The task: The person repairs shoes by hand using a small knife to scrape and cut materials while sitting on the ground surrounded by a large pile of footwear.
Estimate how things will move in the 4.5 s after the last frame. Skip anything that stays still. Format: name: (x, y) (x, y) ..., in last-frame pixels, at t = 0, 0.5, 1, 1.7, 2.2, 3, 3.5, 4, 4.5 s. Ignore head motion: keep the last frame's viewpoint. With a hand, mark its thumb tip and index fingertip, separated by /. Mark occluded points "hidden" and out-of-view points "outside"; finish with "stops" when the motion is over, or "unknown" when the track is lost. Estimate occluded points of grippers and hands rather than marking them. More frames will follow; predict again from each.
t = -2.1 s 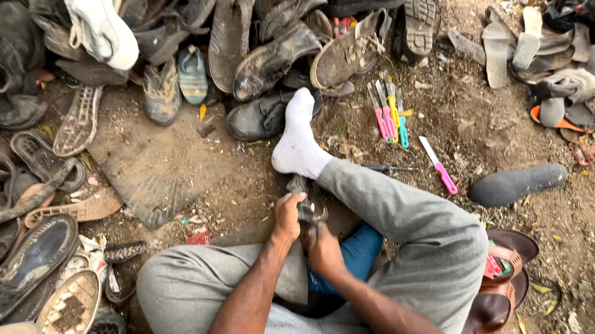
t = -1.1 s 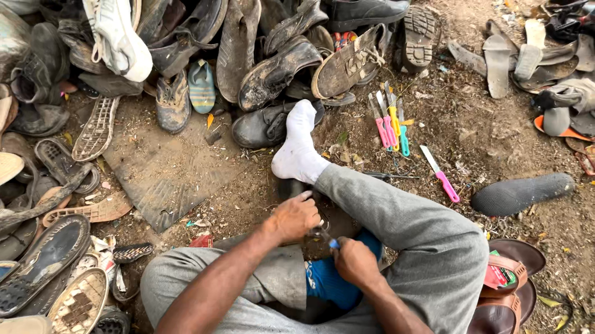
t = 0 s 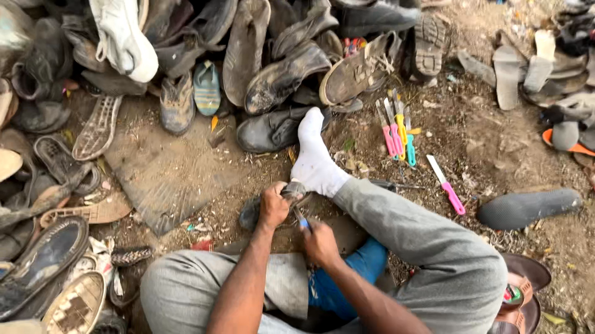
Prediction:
blue-handled knife: (301, 219) (289, 220) (296, 238) (292, 243) (280, 245) (288, 226) (273, 206) (279, 232) (294, 235)
worn dark brown shoe upper: (284, 197) (279, 189) (284, 199) (277, 198) (270, 194) (242, 201) (236, 203) (228, 210) (163, 197)
left hand: (302, 193)/(291, 190) (295, 185)/(287, 183) (292, 209)/(279, 190) (284, 194)/(275, 189) (264, 179)/(265, 177) (218, 183)/(234, 186) (207, 188)/(225, 194) (195, 194)/(215, 195) (148, 190)/(167, 187)
right hand: (303, 227)/(308, 231) (288, 230)/(291, 229) (299, 248)/(301, 244) (296, 250)/(299, 250) (277, 251)/(281, 254) (288, 226)/(292, 233) (277, 214)/(283, 220) (279, 235)/(288, 239) (304, 253)/(308, 252)

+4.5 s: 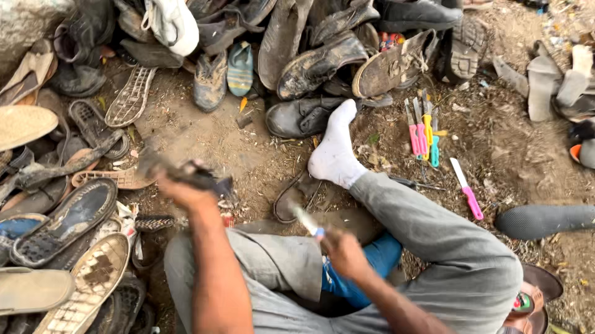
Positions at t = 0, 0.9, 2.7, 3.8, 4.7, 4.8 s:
blue-handled knife: (311, 225) (320, 210) (324, 195) (307, 203) (325, 210) (332, 209)
dark brown shoe sole: (296, 197) (321, 176) (147, 183) hidden hidden hidden
black lace-up shoe: (302, 118) (302, 118) (302, 118) (249, 151) (254, 160) (266, 162)
left hand: (174, 167)/(192, 165) (311, 216)/(289, 173) (166, 221)/(176, 209) (235, 124)/(220, 93) (262, 192)/(253, 188) (268, 189)/(263, 185)
right hand: (320, 242)/(323, 242) (324, 218)/(322, 216) (328, 209)/(325, 206) (319, 215)/(316, 212) (332, 225)/(328, 218) (341, 228)/(336, 220)

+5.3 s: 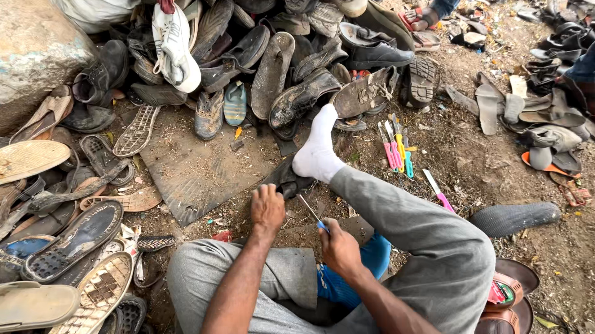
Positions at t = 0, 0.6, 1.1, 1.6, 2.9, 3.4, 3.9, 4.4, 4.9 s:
blue-handled knife: (314, 216) (282, 194) (286, 200) (288, 206) (297, 236) (285, 235) (314, 245) (324, 238) (302, 213)
black lace-up shoe: (284, 181) (277, 180) (281, 178) (284, 176) (301, 185) (302, 187) (313, 189) (283, 192) (244, 211)
left hand: (278, 200)/(274, 199) (278, 204)/(278, 204) (280, 198)/(275, 198) (278, 196)/(274, 197) (287, 191)/(295, 198) (273, 186)/(285, 192) (300, 225)/(298, 218) (319, 216)/(315, 219) (294, 196)/(284, 199)
right hand: (320, 230)/(324, 221) (296, 208)/(298, 207) (290, 211)/(291, 205) (293, 207)/(293, 215) (297, 245)/(294, 253) (281, 244)/(278, 252) (315, 250)/(311, 254) (322, 236)/(322, 242) (300, 212)/(301, 216)

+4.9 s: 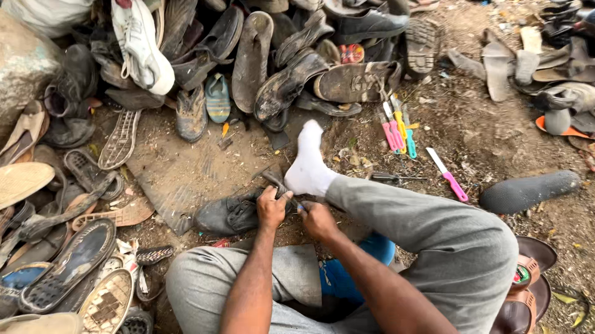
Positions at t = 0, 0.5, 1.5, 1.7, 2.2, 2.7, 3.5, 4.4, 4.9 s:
blue-handled knife: (301, 209) (302, 216) (297, 216) (298, 207) (293, 198) (286, 211) (303, 203) (277, 177) (356, 109)
black lace-up shoe: (240, 212) (236, 211) (242, 208) (242, 210) (245, 199) (246, 194) (244, 191) (233, 197) (241, 197)
black insole: hidden hidden hidden hidden hidden hidden hidden (261, 177) (317, 139)
left hand: (291, 192)/(282, 195) (289, 189)/(278, 194) (273, 171)/(272, 175) (275, 163)/(269, 171) (285, 186)/(278, 179) (281, 179)/(276, 176) (249, 196)/(246, 194) (248, 195)/(241, 195) (249, 190)/(242, 189)
right hand: (299, 208)/(301, 211) (305, 224)/(307, 219) (298, 220)/(298, 219) (300, 213)/(302, 215) (295, 202)/(295, 204) (287, 216)/(288, 218) (301, 221)/(304, 219) (267, 189)/(267, 194) (344, 130)/(348, 133)

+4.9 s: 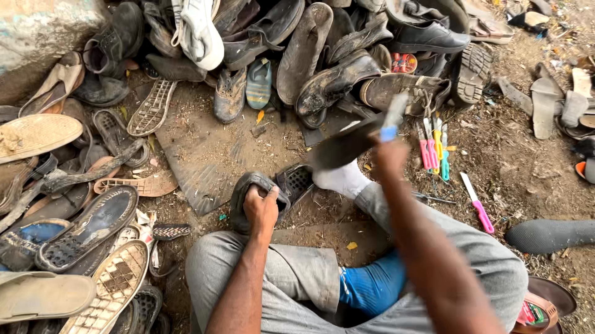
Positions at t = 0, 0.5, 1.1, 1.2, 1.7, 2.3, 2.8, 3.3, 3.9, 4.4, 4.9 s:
blue-handled knife: (393, 119) (387, 195) (353, 215) (352, 217) (317, 206) (317, 239) (304, 249) (296, 250) (324, 226) (356, 143) (363, 222)
black lace-up shoe: (267, 193) (288, 188) (306, 196) (307, 194) (304, 197) (304, 197) (303, 192) (294, 194) (292, 202) (290, 202) (304, 199)
black insole: (349, 144) (574, 103) stops
left hand: (276, 187)/(268, 184) (291, 212)/(291, 192) (312, 187)/(308, 183) (312, 188)/(307, 185) (309, 186)/(300, 188) (307, 181)/(302, 188) (302, 177)/(301, 184) (284, 170)/(287, 174) (286, 209)/(281, 209) (282, 226)/(276, 213) (304, 211)/(302, 217)
right hand: (377, 138)/(381, 142) (389, 222)/(389, 221) (360, 236)/(352, 232) (358, 233)/(351, 229) (319, 209)/(320, 207) (317, 238)/(317, 247) (304, 257)/(302, 270) (297, 262)/(300, 266) (325, 238)/(330, 239) (359, 152)/(358, 160) (375, 230)/(370, 225)

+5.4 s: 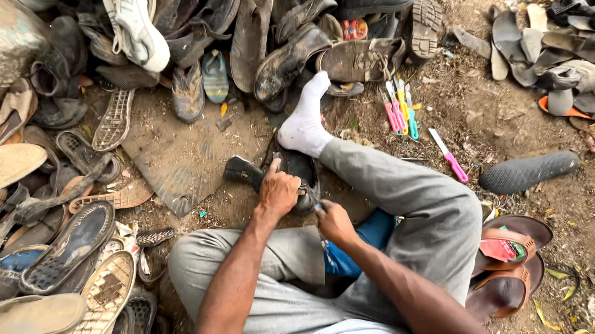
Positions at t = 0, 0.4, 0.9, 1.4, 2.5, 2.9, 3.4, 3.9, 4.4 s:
blue-handled knife: (316, 204) (311, 219) (298, 220) (307, 208) (295, 217) (300, 204) (306, 211) (308, 207) (294, 157)
black lace-up shoe: (288, 176) (289, 177) (288, 179) (283, 181) (279, 183) (284, 182) (291, 181) (287, 174) (282, 187)
left hand: (300, 189)/(293, 192) (305, 193)/(292, 193) (295, 191)/(287, 193) (260, 208)/(270, 199) (258, 201)/(261, 202) (288, 200)/(286, 199) (295, 200)/(294, 203) (278, 204)/(278, 196) (285, 162)/(272, 160)
right hand: (316, 210)/(316, 211) (311, 227)/(314, 227) (302, 235)/(306, 233) (309, 230)/(310, 225) (299, 236)/(304, 234) (299, 220)/(306, 221) (312, 232)/(316, 229) (318, 229)/(322, 228) (304, 167)/(299, 156)

